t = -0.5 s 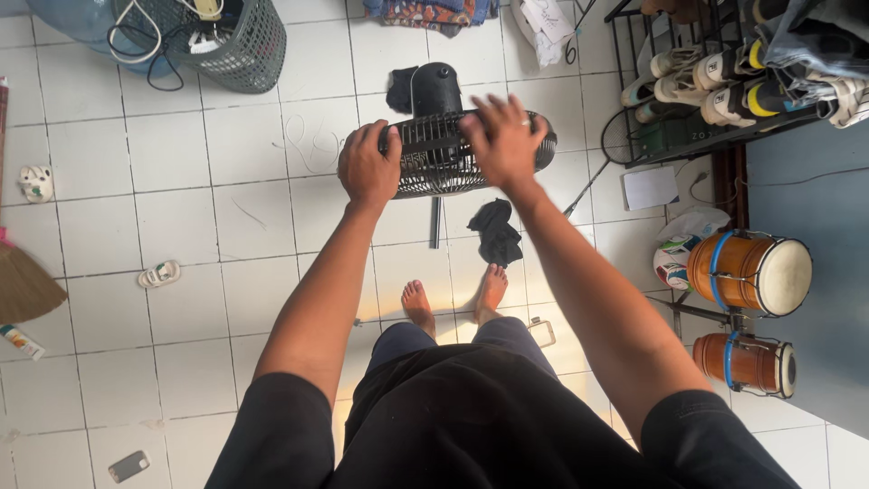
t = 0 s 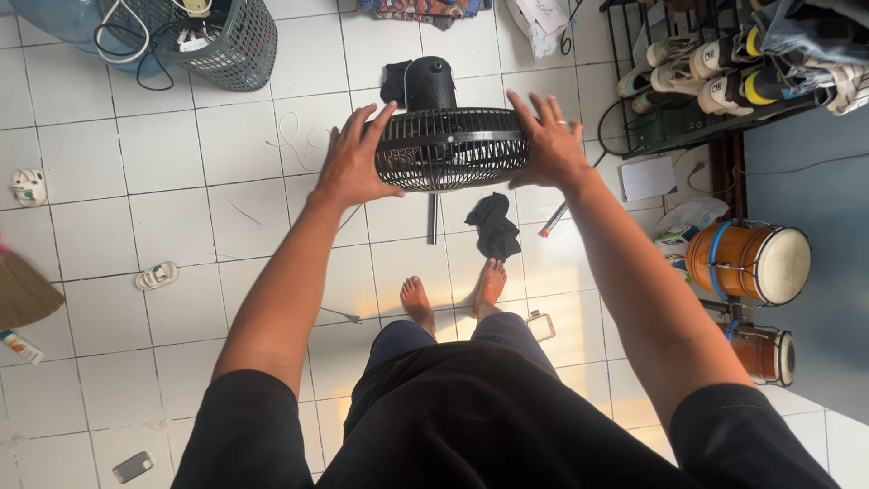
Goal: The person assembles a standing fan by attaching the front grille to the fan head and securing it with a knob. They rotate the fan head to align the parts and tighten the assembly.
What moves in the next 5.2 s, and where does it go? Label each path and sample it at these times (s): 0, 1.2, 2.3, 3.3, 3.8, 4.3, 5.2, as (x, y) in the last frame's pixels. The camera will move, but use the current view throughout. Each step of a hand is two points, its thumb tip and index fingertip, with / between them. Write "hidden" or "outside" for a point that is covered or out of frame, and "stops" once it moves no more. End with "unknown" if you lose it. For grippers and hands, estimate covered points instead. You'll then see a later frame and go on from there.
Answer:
left hand: (399, 200)/(389, 104) (374, 199)/(362, 119) (409, 151)/(402, 108) (361, 137)/(375, 114) (358, 136)/(375, 114) (362, 136)/(376, 116) (369, 138)/(380, 119)
right hand: (510, 194)/(510, 94) (526, 185)/(546, 102) (443, 168)/(464, 101) (480, 145)/(495, 104) stops

